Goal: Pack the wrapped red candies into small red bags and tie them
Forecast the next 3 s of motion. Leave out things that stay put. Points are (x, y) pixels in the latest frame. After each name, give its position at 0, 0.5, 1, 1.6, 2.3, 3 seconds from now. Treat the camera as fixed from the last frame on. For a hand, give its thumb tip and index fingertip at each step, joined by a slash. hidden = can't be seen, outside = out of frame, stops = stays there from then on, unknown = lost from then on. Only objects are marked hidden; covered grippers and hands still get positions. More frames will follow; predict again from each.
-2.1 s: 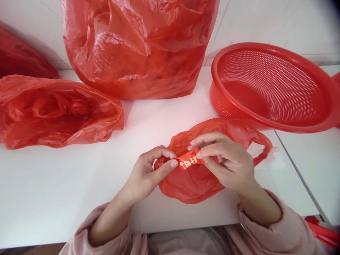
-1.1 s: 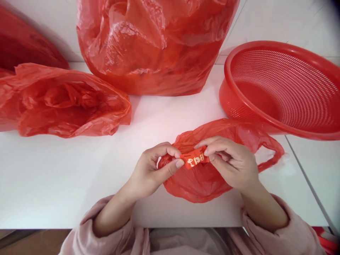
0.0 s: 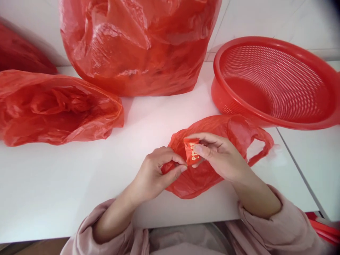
orange-red candy with pale lettering: (192, 152) (191, 165) (189, 153) stops
left hand: (184, 165)/(184, 167) (180, 158)/(176, 169) (179, 156)/(177, 168) (179, 158)/(179, 169) (180, 158)/(182, 168) (178, 159)/(183, 168)
right hand: (193, 148)/(185, 140) (193, 152)/(189, 154) (196, 149)/(199, 160) (196, 147)/(201, 159) stops

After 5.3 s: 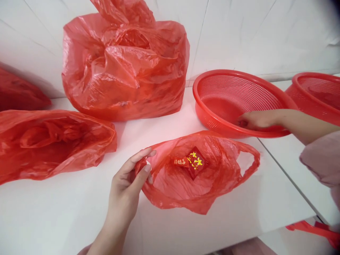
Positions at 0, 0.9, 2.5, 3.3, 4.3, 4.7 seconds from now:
red candy with gold lettering: (243, 123) (193, 162) (188, 148) (188, 148) hidden hidden
dark red wrapped candy: hidden hidden (223, 113) (204, 147) (195, 147) (195, 147)
right hand: (242, 118)/(242, 121) (197, 164)/(194, 154) (217, 117)/(220, 121) (211, 144)/(207, 148) (212, 114)/(209, 104) (218, 102)/(214, 107)

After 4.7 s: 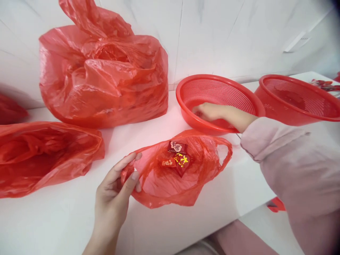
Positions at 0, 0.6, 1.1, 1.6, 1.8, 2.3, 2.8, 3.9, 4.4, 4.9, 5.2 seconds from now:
small red plastic bag: (178, 171) (173, 174) (172, 176) (171, 177) (171, 177) (171, 175) (170, 175) (178, 177) (181, 169) hidden (183, 185)
red and white wrapped candy: hidden (193, 138) (186, 144) (195, 146) (192, 151) (192, 153) (190, 157) hidden hidden hidden hidden
left hand: (139, 170)/(133, 154) (140, 170)/(134, 154) (139, 171)/(133, 155) (140, 171)/(134, 155) (140, 170)/(134, 155) (140, 170)/(135, 154) (140, 170)/(135, 155) (128, 171)/(127, 171) unknown
right hand: (197, 105)/(195, 109) (197, 142)/(188, 123) (191, 148)/(183, 132) (192, 138)/(185, 146) (186, 144)/(182, 154) (186, 146)/(183, 155) (187, 150)/(177, 159) (235, 141)/(230, 134) unknown

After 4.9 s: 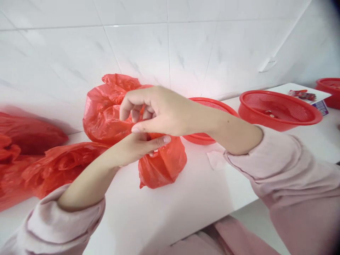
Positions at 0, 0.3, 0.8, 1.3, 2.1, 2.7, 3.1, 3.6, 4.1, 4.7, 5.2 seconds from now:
small red plastic bag: (162, 163) (162, 166) (159, 156) (164, 152) (169, 171) (169, 178) (172, 181) (172, 183) (172, 177) (172, 180) (175, 199)
left hand: (168, 137)/(166, 135) (158, 126)/(150, 141) (155, 125)/(160, 131) (152, 142)/(157, 140) (134, 178)/(137, 184) (154, 161)/(154, 168) (155, 166)/(154, 175) (159, 171)/(157, 178) (143, 177)/(140, 190) (134, 181)/(147, 194) (169, 180)/(166, 196)
right hand: (137, 126)/(130, 124) (162, 130)/(151, 125) (167, 130)/(159, 123) (162, 127)/(152, 128) (195, 154)/(194, 161) (181, 158)/(182, 159) (179, 163)/(179, 164) (179, 166)/(180, 169) (191, 160)/(201, 165) (183, 162)/(192, 165) (161, 172)/(159, 159)

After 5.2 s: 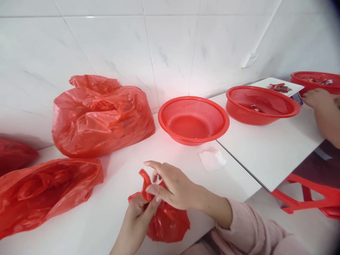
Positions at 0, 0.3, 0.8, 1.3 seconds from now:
small red plastic bag: (166, 218) (168, 210) (163, 190) (160, 202)
left hand: (159, 195)/(157, 213) (159, 187)/(166, 183) (163, 190)/(164, 190) (153, 184)/(154, 179)
right hand: (147, 190)/(145, 172) (170, 167)/(172, 163) (170, 180)/(158, 179) (161, 191)/(159, 183)

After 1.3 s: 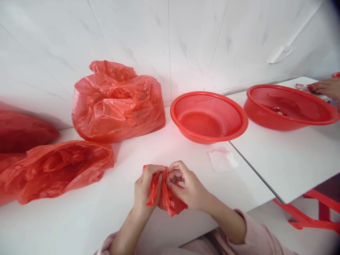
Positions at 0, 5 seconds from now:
red colander basket with candies: (290, 108) (204, 121)
right hand: (169, 183)/(167, 174) (219, 153)/(221, 145)

